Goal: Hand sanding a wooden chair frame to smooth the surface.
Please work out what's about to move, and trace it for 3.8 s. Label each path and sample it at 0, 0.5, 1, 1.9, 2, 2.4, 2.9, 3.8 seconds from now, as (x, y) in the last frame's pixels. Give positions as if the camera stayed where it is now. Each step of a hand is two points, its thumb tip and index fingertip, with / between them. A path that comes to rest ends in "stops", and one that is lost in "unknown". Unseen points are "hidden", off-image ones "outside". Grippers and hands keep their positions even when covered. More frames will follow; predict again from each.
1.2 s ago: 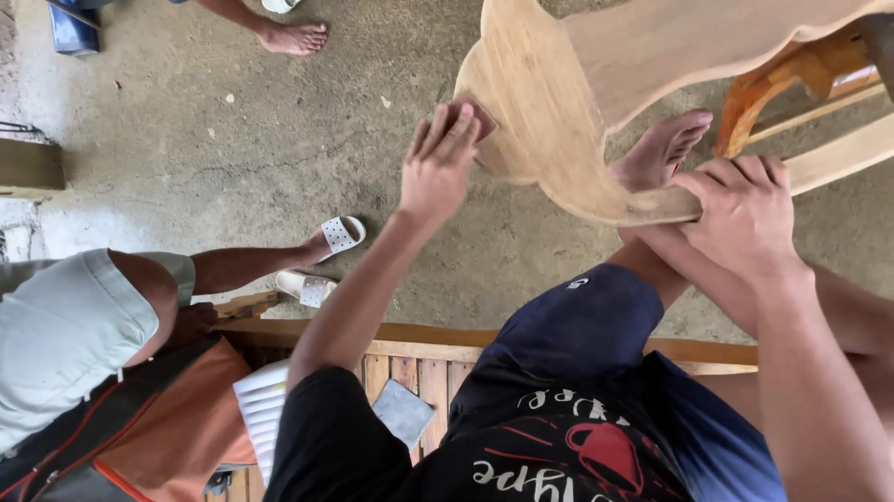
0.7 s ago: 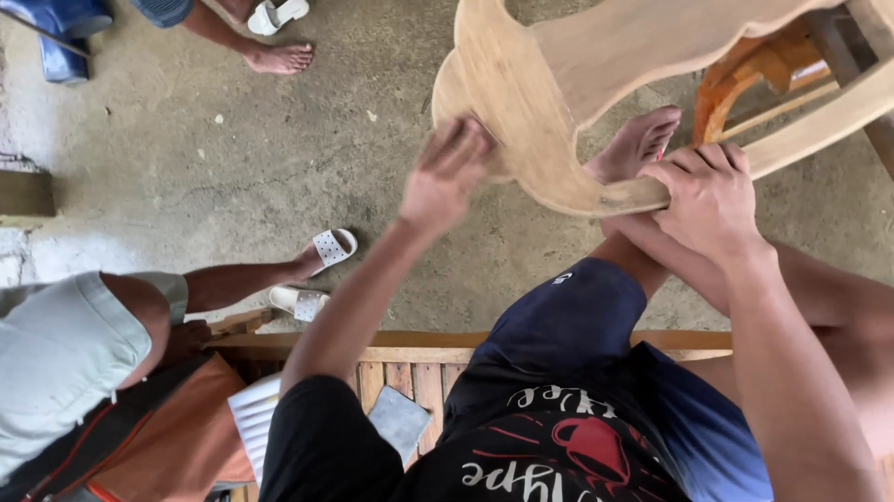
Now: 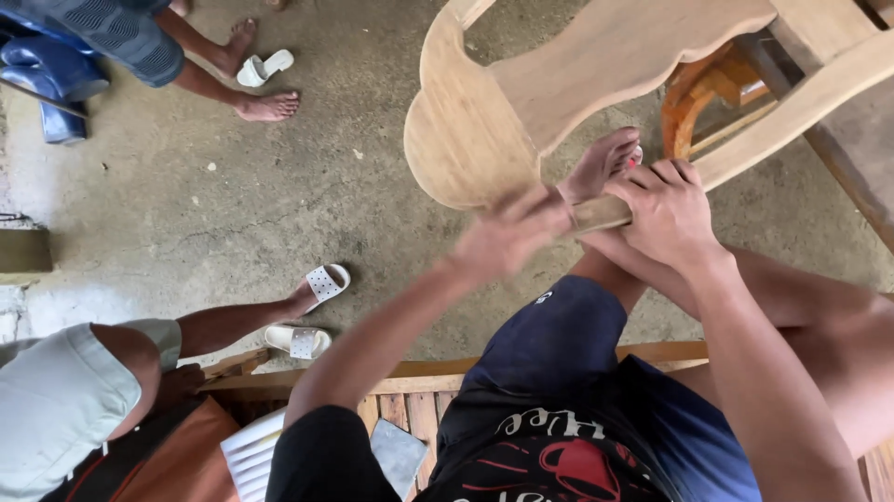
small piece of brown sandpaper: (553, 208) (497, 146) (500, 165) (546, 223) (512, 187) (499, 177) (484, 165) (564, 229)
left hand: (542, 225)/(557, 207) (512, 158)/(520, 141) (508, 168)/(517, 150) (524, 241)/(546, 199) (531, 229)/(548, 197) (535, 234)/(544, 196) (518, 205)/(525, 183) (535, 241)/(567, 232)
right hand: (622, 213)/(609, 196) (627, 213)/(610, 195) (605, 218)/(613, 195) (611, 216)/(605, 196) (587, 224)/(612, 194) (632, 209)/(606, 192) (632, 210)/(605, 194) (620, 207)/(608, 192)

